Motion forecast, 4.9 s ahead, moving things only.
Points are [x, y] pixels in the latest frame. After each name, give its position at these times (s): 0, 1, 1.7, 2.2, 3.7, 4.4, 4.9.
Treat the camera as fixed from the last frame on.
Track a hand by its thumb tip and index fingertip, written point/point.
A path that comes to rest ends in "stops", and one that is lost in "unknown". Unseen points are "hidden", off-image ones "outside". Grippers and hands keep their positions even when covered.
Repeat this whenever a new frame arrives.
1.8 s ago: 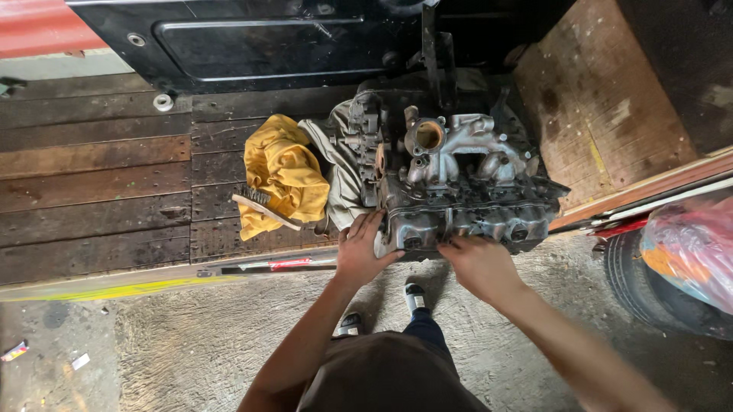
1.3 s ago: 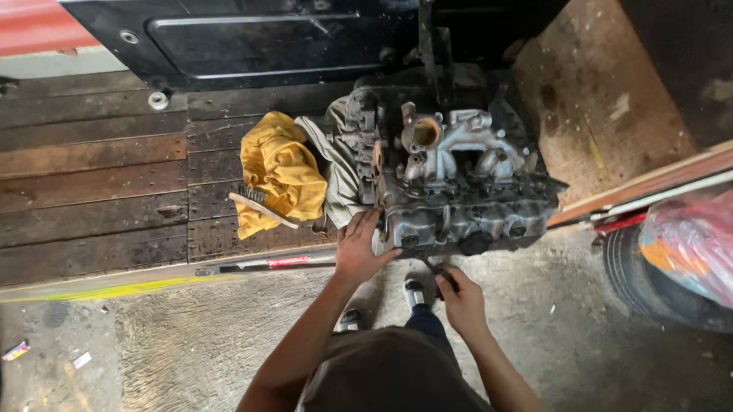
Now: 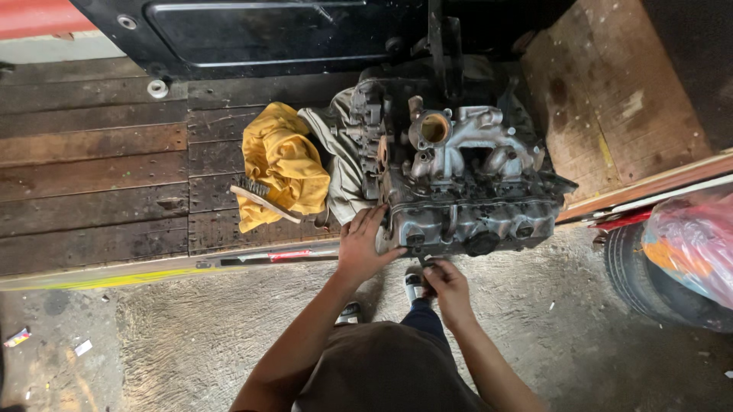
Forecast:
dark metal wrench: [425, 265] [470, 254] [417, 273] [416, 270] [425, 273] [422, 266] [446, 248]
right hand: [427, 270]/[425, 266] [465, 257]/[462, 245] [419, 274]/[417, 270] [418, 272]/[416, 267] [429, 278]/[426, 273] [422, 269]/[420, 266] [443, 251]/[450, 244]

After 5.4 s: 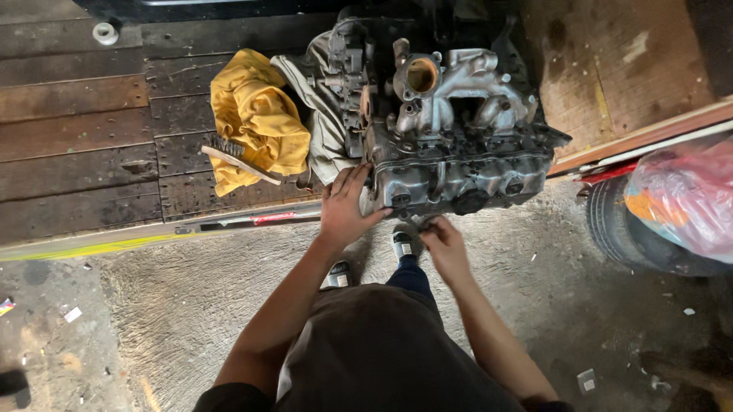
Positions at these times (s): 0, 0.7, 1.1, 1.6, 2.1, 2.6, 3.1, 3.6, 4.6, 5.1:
dark metal wrench: [420, 229] [410, 227] [411, 224] [424, 220] [431, 210] [441, 216] [417, 226] [411, 224] [421, 205] [438, 223]
right hand: [422, 233]/[421, 230] [413, 227]/[413, 230] [410, 227]/[407, 222] [420, 225]/[420, 222] [434, 219]/[441, 191] [454, 228]/[453, 212] [419, 231]/[419, 224] [413, 227]/[412, 219] [433, 205]/[433, 204] [437, 230]/[436, 219]

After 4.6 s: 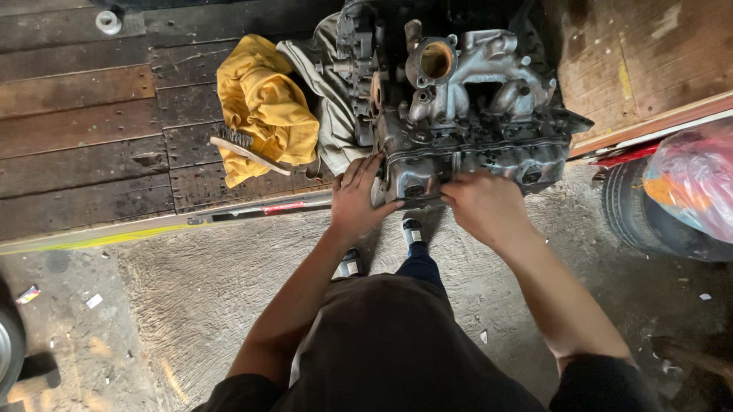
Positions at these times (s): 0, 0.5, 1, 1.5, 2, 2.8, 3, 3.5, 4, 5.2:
dark metal wrench: [434, 197] [450, 215] [418, 221] [415, 219] [439, 210] [440, 220] [424, 217] [416, 213] [421, 215] [427, 186]
right hand: [446, 197]/[447, 196] [449, 222]/[448, 211] [420, 227]/[416, 220] [417, 222]/[414, 216] [444, 214]/[452, 206] [443, 226]/[443, 221] [430, 225]/[429, 223] [418, 220]/[415, 214] [424, 221]/[422, 215] [452, 200]/[434, 191]

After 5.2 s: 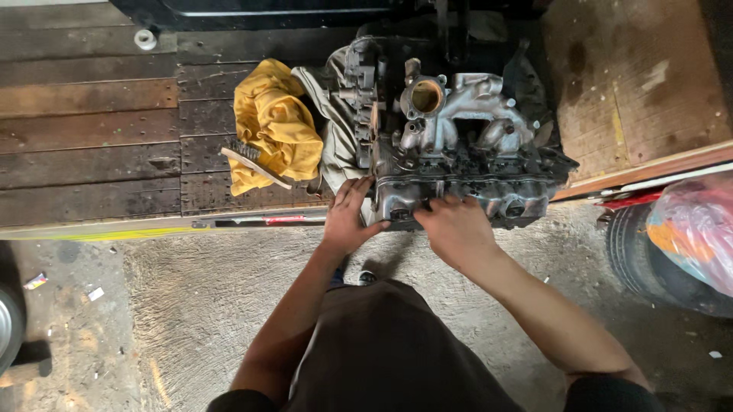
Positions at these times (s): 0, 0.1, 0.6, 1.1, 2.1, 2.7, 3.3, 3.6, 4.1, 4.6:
dark metal wrench: [417, 212] [417, 218] [420, 241] [415, 242] [426, 223] [434, 213] [410, 242] [406, 240] [427, 233] [427, 235]
right hand: [439, 227]/[424, 217] [447, 222]/[430, 212] [423, 248]/[421, 238] [418, 245]/[413, 240] [436, 232]/[433, 225] [448, 218]/[449, 212] [413, 249]/[411, 245] [407, 245]/[403, 239] [427, 236]/[430, 230] [436, 221]/[432, 219]

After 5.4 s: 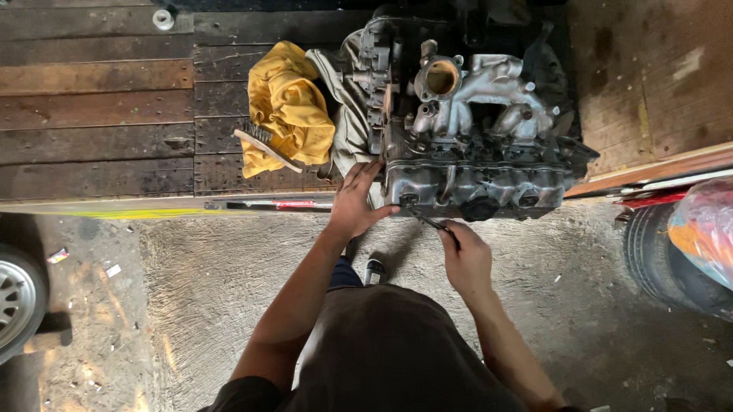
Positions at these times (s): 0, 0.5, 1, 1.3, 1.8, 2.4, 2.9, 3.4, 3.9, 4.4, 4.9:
dark metal wrench: [433, 224] [420, 229] [417, 229] [416, 225] [417, 225] [432, 219] [431, 204] [448, 226] [417, 226] [409, 222] [432, 208]
right hand: [443, 233]/[446, 224] [423, 234]/[420, 229] [419, 231]/[416, 224] [418, 231]/[415, 223] [417, 228]/[414, 221] [430, 223]/[431, 216] [444, 210]/[445, 208] [446, 231]/[443, 226] [419, 230]/[415, 225] [409, 228]/[404, 224] [439, 213]/[444, 209]

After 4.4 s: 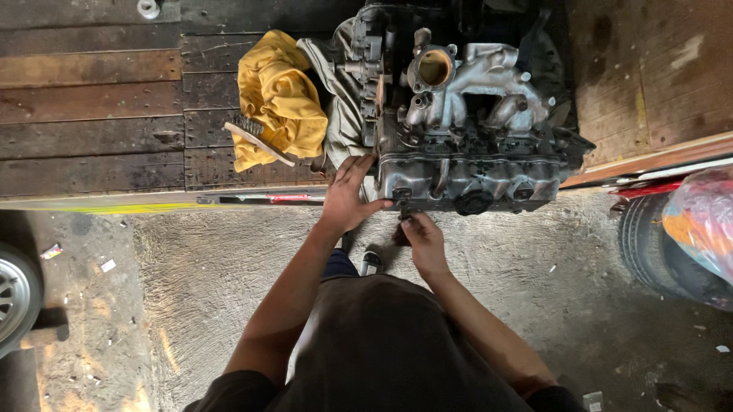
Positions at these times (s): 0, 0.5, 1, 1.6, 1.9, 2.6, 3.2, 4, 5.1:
dark metal wrench: [405, 216] [428, 202] [421, 210] [414, 219] [404, 216] [404, 210] [411, 209] hidden [402, 216]
right hand: [405, 223]/[400, 218] [435, 207]/[440, 203] [449, 187]/[446, 187] [418, 226]/[416, 225] [406, 222]/[404, 220] [404, 216]/[404, 210] [407, 214]/[408, 213] [451, 198]/[437, 198] [402, 223]/[400, 213]

